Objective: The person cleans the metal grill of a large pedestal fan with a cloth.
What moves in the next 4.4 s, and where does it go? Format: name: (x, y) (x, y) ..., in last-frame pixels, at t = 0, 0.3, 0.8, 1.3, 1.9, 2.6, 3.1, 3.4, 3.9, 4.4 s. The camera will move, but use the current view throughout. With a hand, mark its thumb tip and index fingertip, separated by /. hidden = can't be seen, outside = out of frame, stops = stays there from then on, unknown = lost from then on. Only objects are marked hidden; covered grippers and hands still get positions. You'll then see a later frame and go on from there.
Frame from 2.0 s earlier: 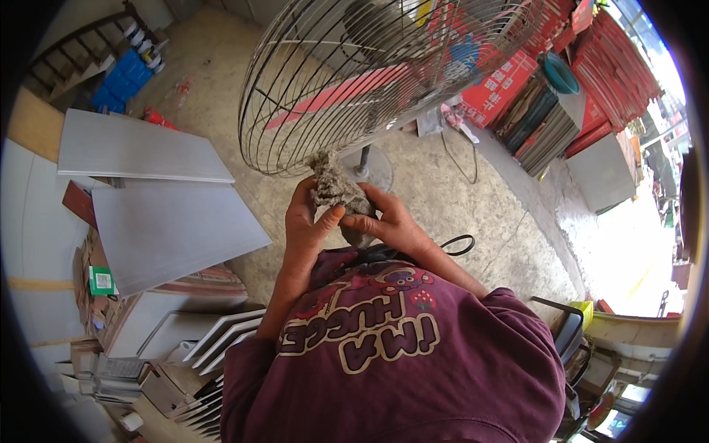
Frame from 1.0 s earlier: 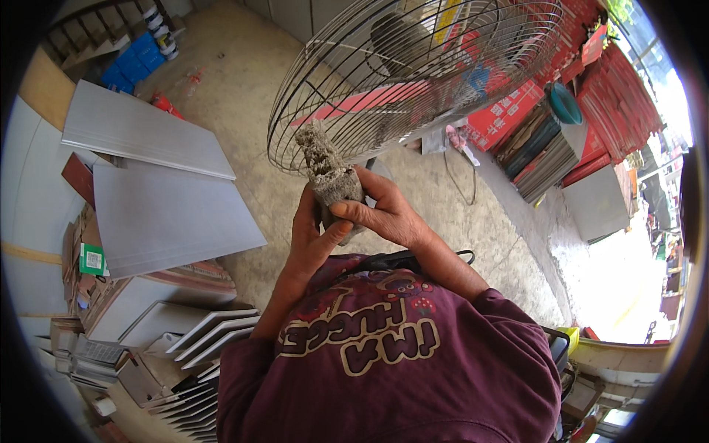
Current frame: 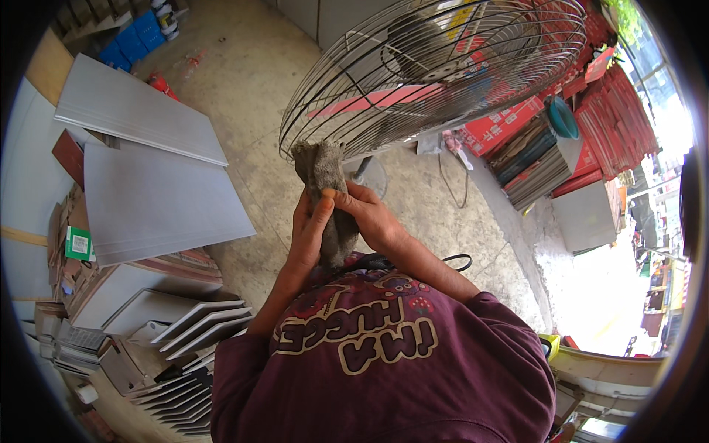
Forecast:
gray frayed cleaning cloth: (329, 188) (339, 184) (343, 180) (343, 184) (353, 196) (357, 198) (373, 188) (376, 182) (357, 189) (345, 185)
left hand: (326, 198)/(327, 177) (350, 208)/(341, 171) (351, 193)/(346, 163) (346, 195)/(342, 172) (367, 207)/(363, 176) (372, 209)/(371, 182) (369, 204)/(360, 181) (368, 202)/(363, 191) (380, 212)/(371, 198) (358, 201)/(354, 184)
right hand: (331, 191)/(321, 196) (350, 199)/(334, 190) (354, 185)/(335, 182) (347, 189)/(333, 188) (355, 219)/(352, 182) (360, 229)/(356, 195) (370, 212)/(379, 188) (374, 208)/(386, 183) (368, 216)/(381, 184) (362, 223)/(372, 182)

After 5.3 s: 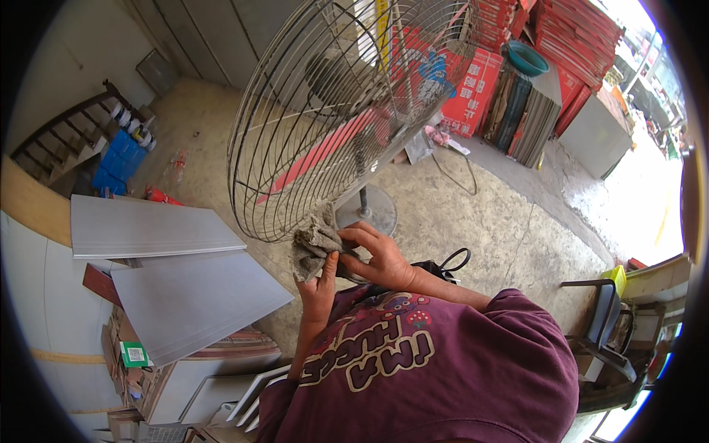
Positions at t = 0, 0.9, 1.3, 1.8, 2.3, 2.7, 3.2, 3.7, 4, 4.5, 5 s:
gray frayed cleaning cloth: (318, 244) (326, 246) (329, 247) (332, 245) (333, 240) (342, 202) (322, 140) (288, 156) (276, 186) (285, 149) (295, 77)
left hand: (336, 253)/(325, 241) (339, 252)/(323, 243) (345, 253)/(337, 246) (347, 253)/(337, 245) (346, 246)/(338, 239) (355, 219)/(336, 206) (329, 166)/(269, 139) (297, 179)/(259, 160) (287, 206)/(254, 192) (296, 174)/(259, 149) (294, 103)/(264, 62)
right hand: (346, 258)/(340, 235) (348, 258)/(346, 236) (352, 257)/(350, 235) (354, 256)/(352, 235) (358, 254)/(355, 231) (364, 219)/(369, 182) (350, 164)/(357, 99) (317, 182)/(302, 130) (307, 207)/(288, 166) (317, 175)/(297, 120) (321, 98)/(312, 40)

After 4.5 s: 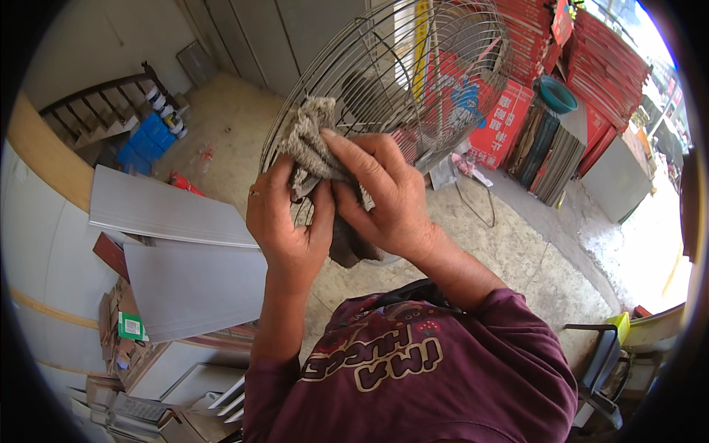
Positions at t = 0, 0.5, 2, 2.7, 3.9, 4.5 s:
gray frayed cleaning cloth: (317, 157) (334, 95) (393, 118) (327, 188) (394, 151) (350, 210)
left hand: (323, 181)/(293, 154) (330, 117)/(308, 78) (390, 144)/(382, 105) (332, 216)/(316, 194) (390, 181)/(384, 148) (353, 232)/(338, 212)
right hand: (342, 185)/(331, 134) (355, 117)/(352, 64) (407, 145)/(413, 103) (347, 206)/(341, 171) (401, 169)/(406, 134) (363, 218)/(356, 193)

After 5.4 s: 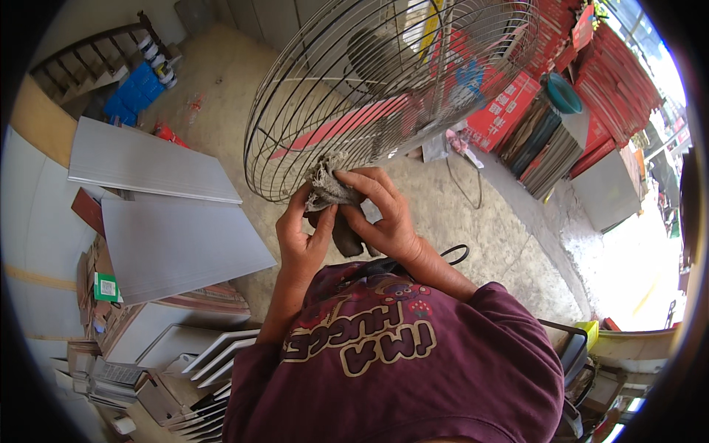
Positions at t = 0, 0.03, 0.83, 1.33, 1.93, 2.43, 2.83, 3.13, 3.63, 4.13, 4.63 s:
gray frayed cleaning cloth: (331, 193) (332, 192) (331, 192) (363, 170) (412, 165) (391, 185) (388, 195) (386, 199) (376, 196) (369, 210) (361, 209)
left hand: (333, 204)/(317, 180) (332, 204)/(316, 180) (332, 202)/(315, 182) (365, 209)/(328, 164) (370, 216)/(350, 182) (380, 207)/(368, 186) (377, 205)/(368, 193) (379, 210)/(370, 199) (377, 207)/(365, 197) (359, 213)/(349, 199) (352, 217)/(337, 198)
right hand: (349, 208)/(343, 175) (349, 209)/(343, 175) (347, 220)/(342, 174) (369, 187)/(367, 142) (424, 153)/(427, 134) (398, 182)/(394, 158) (397, 205)/(391, 178) (392, 211)/(389, 183) (385, 221)/(384, 186) (384, 207)/(368, 193) (375, 210)/(361, 200)

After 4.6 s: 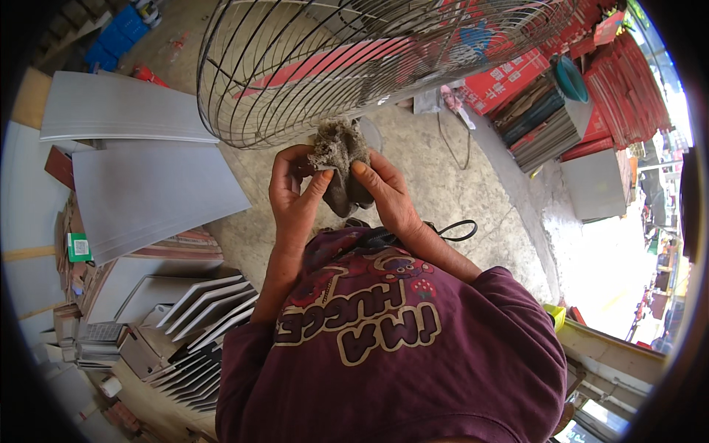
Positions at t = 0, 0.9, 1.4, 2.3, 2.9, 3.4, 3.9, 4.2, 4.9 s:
gray frayed cleaning cloth: (341, 163) (368, 139) (425, 97) (417, 105) (422, 104) (397, 106) (386, 97) (398, 91) (449, 72)
left hand: (329, 171)/(314, 147) (367, 144)/(360, 126) (442, 130)/(409, 97) (429, 132)/(409, 114) (436, 141)/(413, 112) (414, 137)/(402, 116) (415, 128)/(406, 106) (434, 125)/(422, 97) (482, 113)/(473, 68)
right hand: (357, 166)/(343, 151) (382, 163)/(367, 126) (429, 118)/(421, 98) (425, 105)/(410, 105) (432, 134)/(428, 102) (416, 150)/(409, 102) (405, 167)/(397, 98) (402, 164)/(401, 103) (427, 148)/(420, 104)

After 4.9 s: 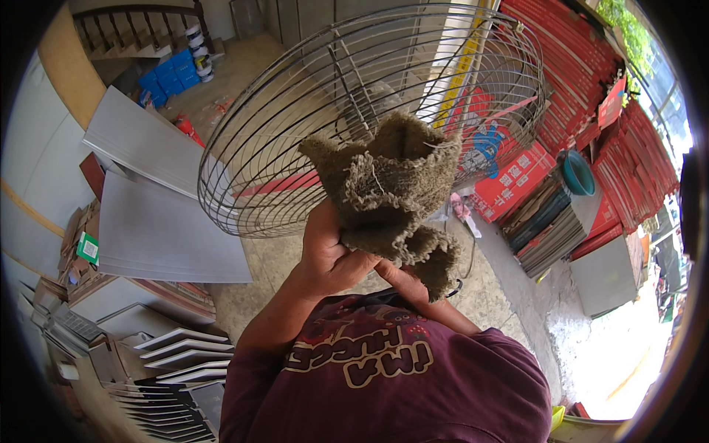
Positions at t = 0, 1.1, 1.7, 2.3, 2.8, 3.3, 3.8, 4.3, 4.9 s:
gray frayed cleaning cloth: (384, 199) (356, 190) (348, 214) (305, 247) (271, 237) (300, 185) (309, 88) (250, 133) (216, 188)
left hand: (388, 240)/(381, 202) (358, 190)/(372, 169) (343, 200)/(358, 199) (294, 228)/(305, 224) (277, 248)/(267, 228) (297, 216)/(255, 156) (278, 125)/(311, 55) (225, 171)/(240, 111) (210, 218)/(200, 171)
right hand: (369, 263)/(374, 224) (370, 269)/(371, 235) (375, 266)/(373, 231) (365, 267)/(360, 233) (367, 261)/(369, 225) (394, 118)/(407, 54) (379, 98)/(385, 42) (377, 89)/(383, 42) (381, 81)/(383, 41)

